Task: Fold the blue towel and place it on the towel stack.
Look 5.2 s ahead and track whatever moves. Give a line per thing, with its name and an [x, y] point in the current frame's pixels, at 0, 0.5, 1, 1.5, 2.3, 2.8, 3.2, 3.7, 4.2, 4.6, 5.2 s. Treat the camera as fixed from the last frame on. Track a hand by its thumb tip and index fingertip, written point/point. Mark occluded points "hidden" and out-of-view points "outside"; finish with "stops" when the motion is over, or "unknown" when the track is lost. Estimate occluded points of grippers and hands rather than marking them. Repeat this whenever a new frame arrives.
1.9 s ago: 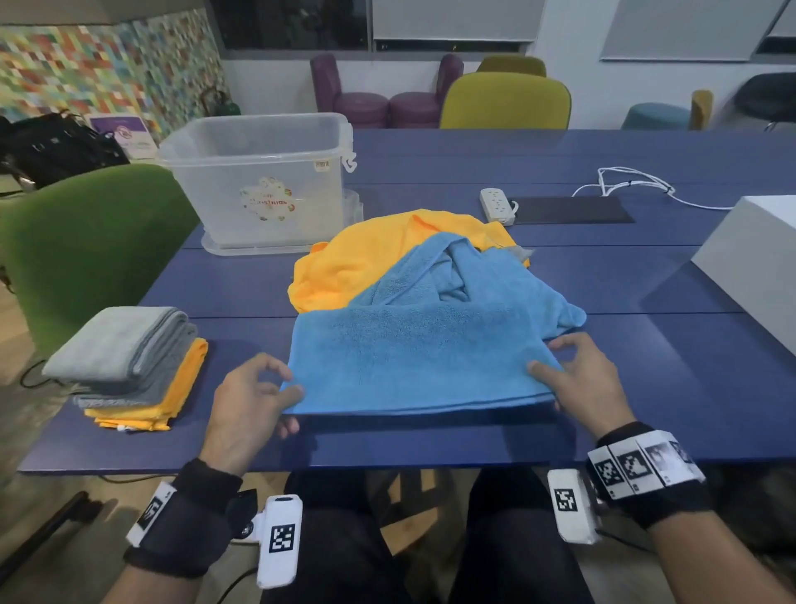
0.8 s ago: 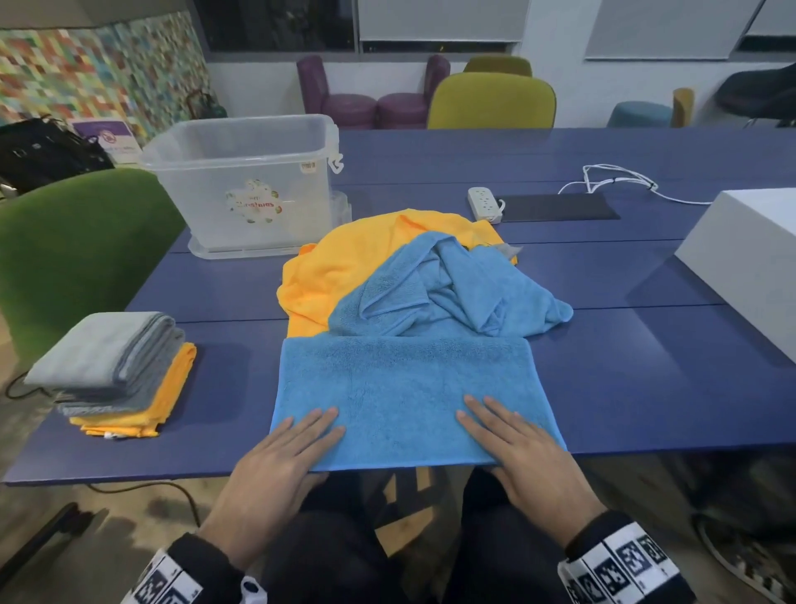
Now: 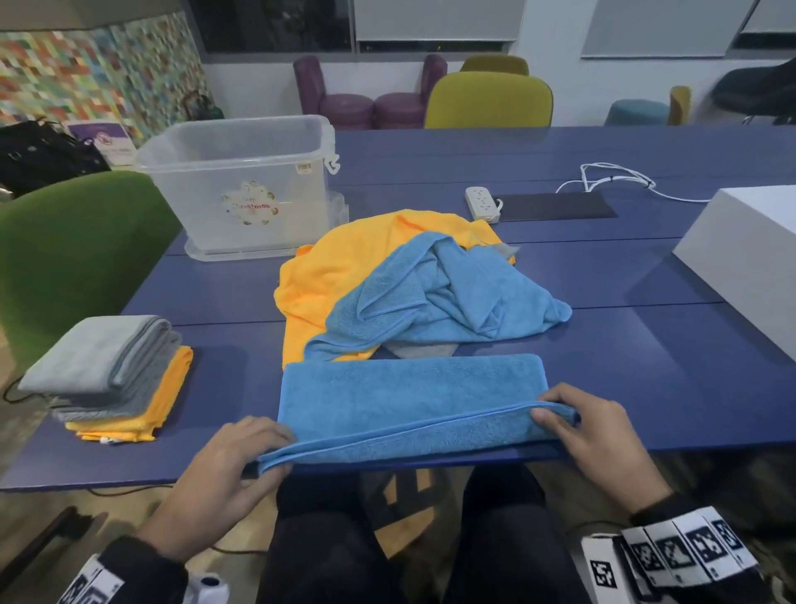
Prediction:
blue microfiber towel: [413, 408] [412, 408] [411, 413] [412, 412] [409, 416] [419, 413] [419, 413] [451, 409] [459, 407] stops
left hand: [291, 467]/[297, 460] [283, 387]/[266, 417] [280, 390]/[269, 410] [289, 402]/[264, 393] [322, 406]/[299, 372] [316, 417]/[269, 442] [305, 423]/[285, 435] [387, 363]/[362, 386] [425, 396]/[418, 389] [433, 409]/[422, 375] [436, 411]/[429, 374]
right hand: [534, 415]/[541, 418] [527, 368]/[544, 383] [515, 371]/[537, 381] [525, 375]/[544, 368] [493, 406]/[504, 373] [375, 425]/[376, 382] [365, 425]/[363, 382] [380, 412]/[368, 382] [425, 378]/[426, 392] [452, 377]/[447, 373] [520, 398]/[542, 409]

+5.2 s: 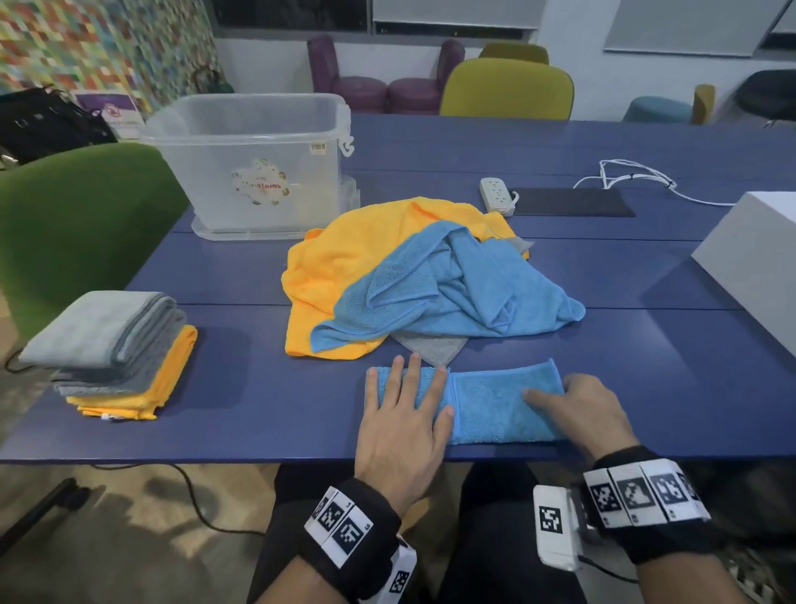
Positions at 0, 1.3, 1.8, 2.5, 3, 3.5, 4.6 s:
blue microfiber towel: [470, 405] [395, 405] [404, 397] [31, 282] [56, 310] [86, 325] [66, 307]
left hand: [444, 405]/[437, 367] [360, 371]/[365, 399] [393, 400]/[367, 408] [40, 306]/outside [50, 328]/outside [147, 361]/[117, 314] [181, 307]/[117, 255]
right hand: [530, 397]/[552, 409] [402, 394]/[380, 383] [415, 399]/[443, 364] [98, 257]/[111, 246] [104, 293]/[108, 275] [124, 309]/[123, 294] [347, 280]/[322, 260]

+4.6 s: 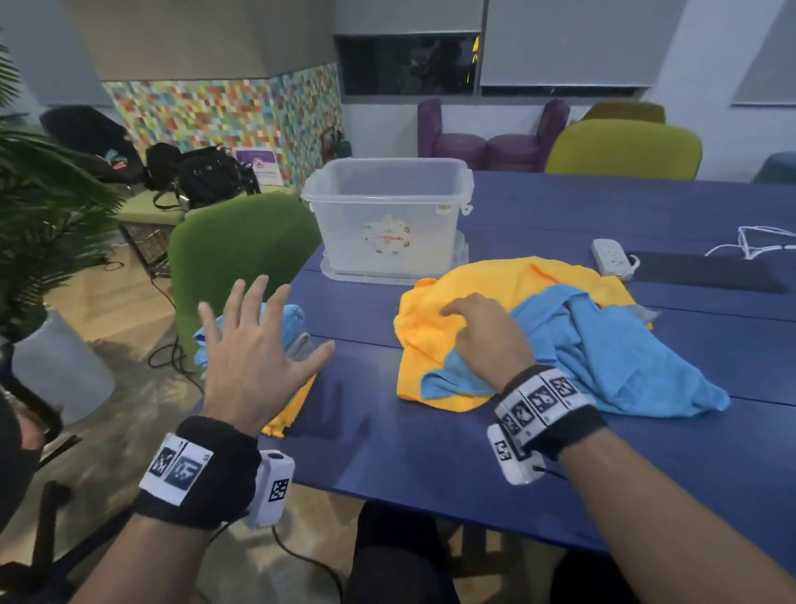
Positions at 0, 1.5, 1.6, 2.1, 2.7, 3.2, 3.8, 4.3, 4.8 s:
blue microfiber towel: [556, 346] [499, 334] [495, 348] [514, 408] [534, 431] [535, 443] [504, 431] [491, 420] [477, 424]
left hand: [331, 344]/[286, 294] [421, 160]/[423, 196] [396, 157]/[400, 205] [419, 274]/[412, 285] [537, 307]/[529, 341] [584, 339]/[563, 347] [531, 314]/[529, 318] [460, 284]/[457, 288] [493, 288]/[493, 286]
right hand: [465, 334]/[443, 312] [691, 323]/[667, 300] [690, 311]/[692, 303] [695, 315]/[705, 351] [585, 317]/[587, 339] [573, 331]/[553, 342] [548, 369]/[559, 373] [616, 328]/[650, 339] [486, 389]/[509, 308]

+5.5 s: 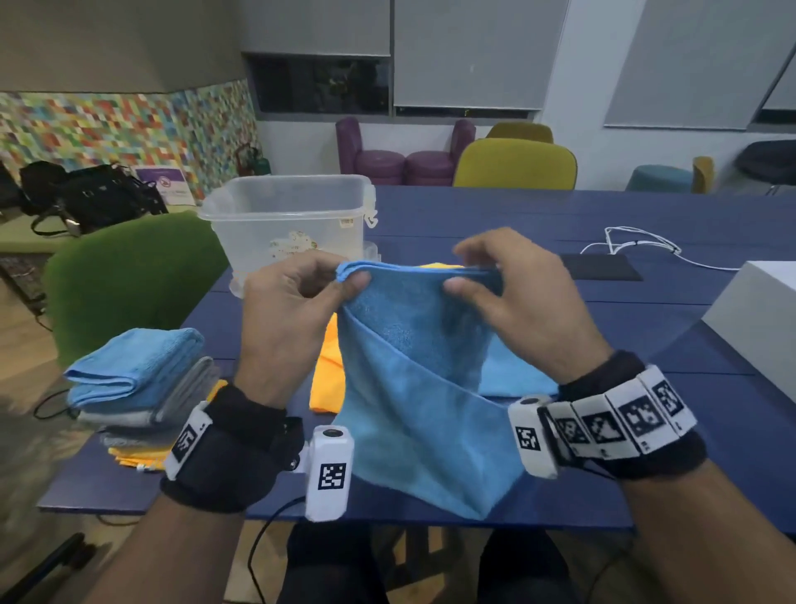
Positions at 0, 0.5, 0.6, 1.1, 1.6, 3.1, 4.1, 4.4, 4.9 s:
blue microfiber towel: [420, 386] [423, 392] [420, 385] [427, 357] [469, 335] [438, 429] [439, 426] [439, 427] [441, 443]
left hand: [363, 276]/[362, 273] [400, 279]/[373, 272] [399, 292]/[371, 273] [394, 320]/[403, 306] [382, 397]/[360, 418] [362, 503]/[325, 476] [307, 460]/[309, 457] [305, 451]/[310, 463] [297, 495]/[292, 470]
right hand: [448, 280]/[458, 256] [392, 269]/[402, 283] [404, 254]/[412, 268] [437, 223]/[433, 234] [530, 195]/[529, 212] [540, 440]/[559, 409] [552, 455]/[568, 415] [551, 457]/[567, 417] [563, 469]/[578, 424]

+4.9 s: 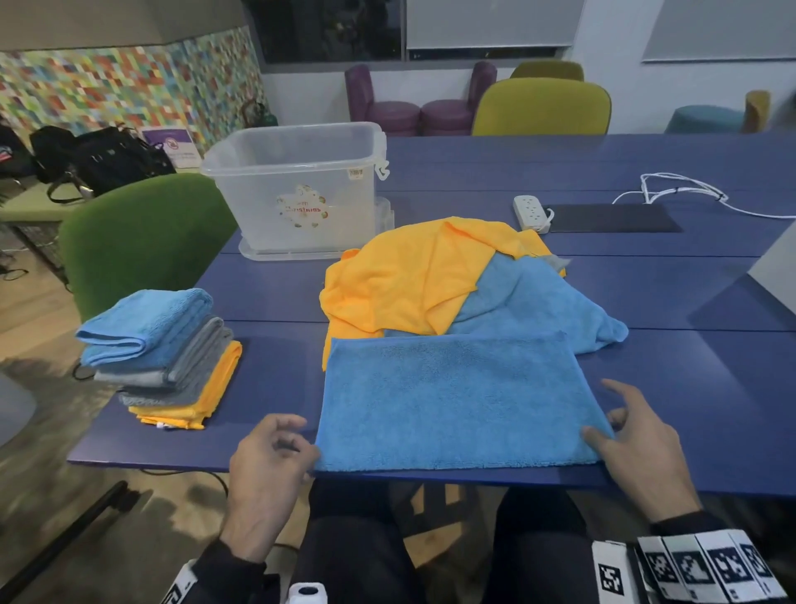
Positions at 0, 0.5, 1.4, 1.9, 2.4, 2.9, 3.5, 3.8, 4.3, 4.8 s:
blue microfiber towel: [458, 402] [458, 404] [444, 404] [447, 419] [448, 420] [448, 419] [449, 420] [437, 419] [458, 420] [456, 419]
left hand: [313, 453]/[307, 428] [360, 503]/[367, 451] [317, 401]/[320, 408] [333, 376]/[312, 404] [324, 368]/[305, 389] [321, 370]/[298, 390] [378, 406]/[364, 369] [334, 405]/[313, 370] [352, 407]/[305, 412] [341, 405]/[314, 415]
right hand: [587, 429]/[605, 383] [547, 492]/[557, 423] [584, 414]/[582, 414] [573, 397]/[588, 416] [575, 398]/[584, 411] [572, 396]/[585, 400] [463, 425]/[459, 385] [533, 429]/[536, 387] [391, 421]/[398, 371] [391, 426]/[399, 387]

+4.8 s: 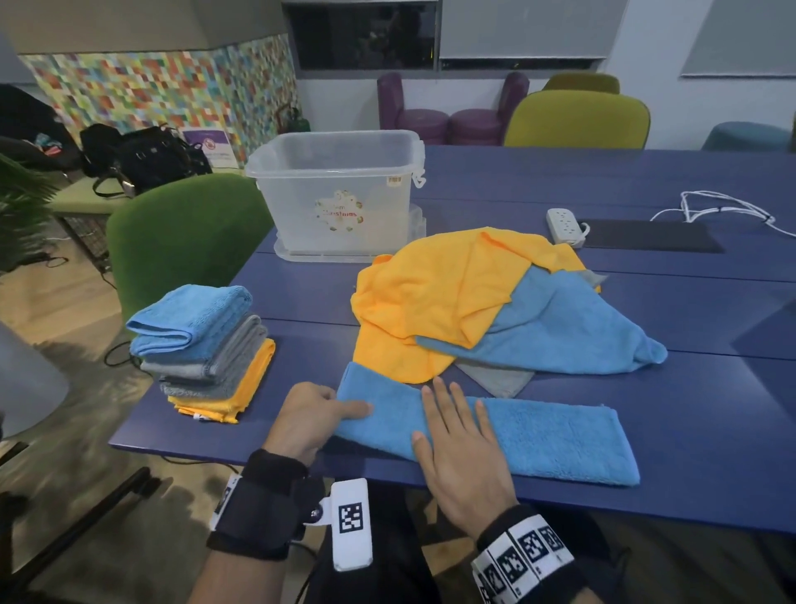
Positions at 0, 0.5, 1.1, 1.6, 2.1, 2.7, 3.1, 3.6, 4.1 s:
blue microfiber towel: [485, 431] [515, 436] [521, 433] [528, 437] [521, 437] [471, 407] [458, 414] [453, 423] [415, 427]
left hand: [372, 409]/[346, 417] [463, 380]/[434, 392] [485, 418]/[482, 382] [501, 440]/[492, 392] [502, 446]/[499, 399] [499, 450]/[492, 396] [503, 453]/[492, 389] [450, 433]/[431, 404] [396, 436]/[388, 382]
right hand: [421, 434]/[429, 395] [474, 385]/[451, 388] [490, 408]/[473, 403] [579, 425]/[605, 415] [582, 439]/[612, 463] [476, 401]/[486, 371] [453, 383]/[479, 355] [457, 429]/[443, 401] [414, 438]/[424, 394]

